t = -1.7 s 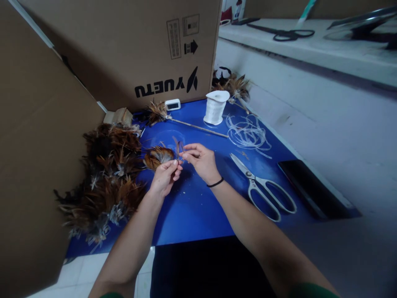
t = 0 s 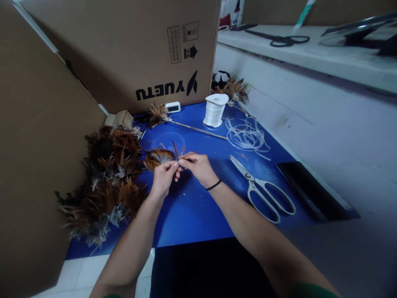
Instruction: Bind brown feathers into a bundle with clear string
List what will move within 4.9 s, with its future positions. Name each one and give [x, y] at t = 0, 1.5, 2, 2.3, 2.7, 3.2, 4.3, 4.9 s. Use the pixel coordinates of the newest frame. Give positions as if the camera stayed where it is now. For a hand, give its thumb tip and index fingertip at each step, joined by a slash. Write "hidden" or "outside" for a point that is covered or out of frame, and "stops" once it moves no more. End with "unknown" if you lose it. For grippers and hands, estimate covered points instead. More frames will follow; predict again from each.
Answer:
small bunch of brown feathers: [177, 152] [152, 146] [162, 146] [168, 149] [175, 152] [176, 153] [177, 152] [154, 144]
single brown feather: hidden [169, 168] [174, 156] [184, 149] [181, 148] [183, 148] hidden hidden
left hand: [179, 162]/[182, 165] [155, 154]/[157, 154] [165, 156]/[166, 158] [170, 158]/[171, 159] [176, 160]/[177, 163] [176, 161]/[178, 163] [177, 162]/[178, 162] [157, 154]/[158, 153]
right hand: [179, 161]/[179, 162] [174, 170]/[175, 172] [179, 160]/[179, 157] [181, 156]/[182, 155] [181, 157]/[181, 157] [180, 159]/[179, 158] [178, 161]/[181, 160] [171, 175]/[172, 173]

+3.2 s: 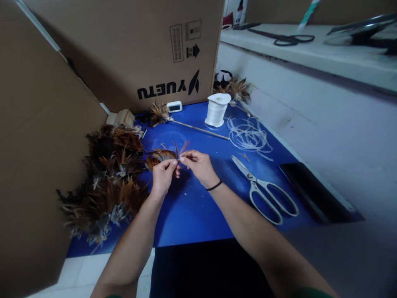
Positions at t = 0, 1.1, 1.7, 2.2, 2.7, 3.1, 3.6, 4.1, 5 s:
small bunch of brown feathers: [178, 152] [179, 151] [155, 143] [155, 143] [155, 144] [156, 144] [159, 145] [165, 147] [176, 150]
left hand: [178, 161]/[180, 163] [179, 162]/[180, 162] [159, 153]/[160, 152] [159, 153]/[160, 153] [159, 153]/[160, 153] [160, 154]/[161, 153] [163, 155]/[164, 154] [169, 156]/[169, 157] [177, 160]/[177, 160]
right hand: [181, 158]/[181, 158] [179, 161]/[182, 160] [172, 175]/[173, 173] [170, 172]/[171, 170] [174, 170]/[173, 171] [175, 169]/[175, 165] [177, 163]/[181, 163] [179, 160]/[182, 160] [180, 158]/[181, 159]

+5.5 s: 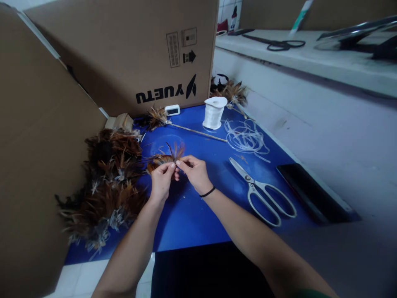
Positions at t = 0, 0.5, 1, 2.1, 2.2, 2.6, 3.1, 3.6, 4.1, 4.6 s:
small bunch of brown feathers: [176, 154] [172, 153] [175, 154] [178, 155] [179, 155] [181, 156] [181, 157] [181, 157] [174, 153] [159, 149]
left hand: [176, 164]/[178, 165] [172, 162]/[173, 164] [174, 163]/[176, 164] [176, 165]/[178, 168] [177, 165]/[178, 168] [179, 166]/[181, 170] [180, 167]/[181, 172] [180, 168]/[180, 172] [172, 164]/[172, 165] [161, 159]/[162, 160]
right hand: [178, 162]/[178, 164] [178, 162]/[179, 163] [177, 163]/[175, 162] [176, 165]/[176, 166] [176, 164]/[176, 166] [178, 163]/[177, 167] [179, 165]/[177, 166] [179, 165]/[178, 166] [178, 164]/[177, 162] [171, 178]/[172, 176]

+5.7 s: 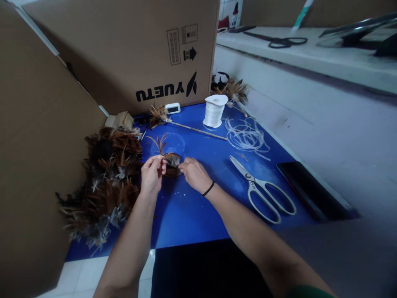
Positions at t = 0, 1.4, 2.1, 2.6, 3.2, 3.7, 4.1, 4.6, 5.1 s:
small bunch of brown feathers: [160, 146] [167, 150] [176, 152] [179, 153] [178, 153] [166, 148] [166, 148] [172, 150] [178, 152]
single brown feather: hidden hidden hidden hidden hidden [180, 174] [181, 173] [185, 142] [189, 144]
left hand: [163, 157]/[164, 158] [169, 159]/[169, 162] [177, 162]/[177, 165] [180, 164]/[181, 166] [180, 165]/[181, 166] [169, 158]/[170, 160] [169, 158]/[169, 160] [174, 161]/[175, 163] [179, 163]/[180, 166]
right hand: [184, 169]/[179, 171] [192, 169]/[191, 169] [183, 159]/[183, 157] [182, 160]/[181, 159] [181, 160]/[179, 161] [188, 176]/[188, 177] [191, 173]/[189, 175] [189, 153]/[190, 153] [183, 156]/[186, 158]

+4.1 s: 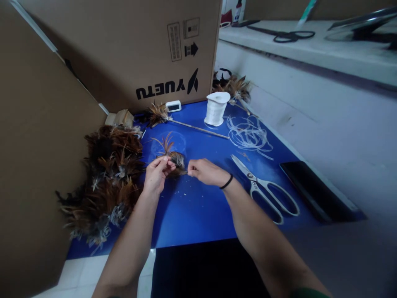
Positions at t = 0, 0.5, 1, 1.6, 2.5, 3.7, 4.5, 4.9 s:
small bunch of brown feathers: [166, 147] [172, 149] [179, 151] [180, 152] [180, 154] [180, 153] [168, 146] [168, 147]
single brown feather: [181, 172] [186, 141] [189, 143] [187, 145] hidden hidden hidden hidden
left hand: [169, 157]/[169, 159] [174, 160]/[175, 162] [179, 162]/[180, 165] [180, 163]/[181, 166] [180, 164]/[181, 165] [181, 164]/[182, 167] [170, 158]/[171, 159] [170, 158]/[171, 159]
right hand: [191, 172]/[189, 174] [189, 152]/[191, 152] [184, 155]/[186, 157] [185, 157]/[185, 158] [185, 160]/[182, 160] [184, 161]/[181, 159] [188, 169]/[186, 172] [188, 166]/[188, 166]

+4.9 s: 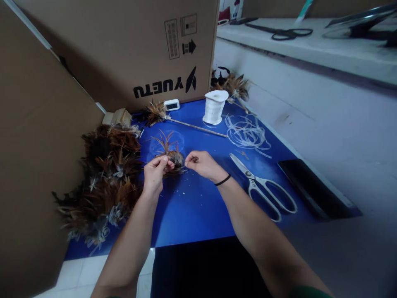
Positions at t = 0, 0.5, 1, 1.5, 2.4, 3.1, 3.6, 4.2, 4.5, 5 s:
small bunch of brown feathers: [166, 146] [174, 149] [179, 152] [179, 152] [160, 142] [171, 145] [167, 145] [175, 147] [176, 147] [178, 149]
single brown feather: [180, 168] [191, 148] [190, 149] [189, 150] hidden hidden hidden hidden hidden hidden
left hand: [168, 157]/[169, 158] [176, 161]/[177, 164] [180, 163]/[181, 165] [180, 163]/[181, 166] [164, 155]/[164, 156] [170, 159]/[172, 160] [168, 157]/[169, 158] [171, 159]/[172, 158] stops
right hand: [187, 165]/[186, 164] [183, 160]/[183, 158] [182, 160]/[183, 159] [181, 162]/[181, 160] [187, 169]/[185, 169] [179, 162]/[175, 161] [185, 156]/[179, 158] [185, 161]/[182, 165] stops

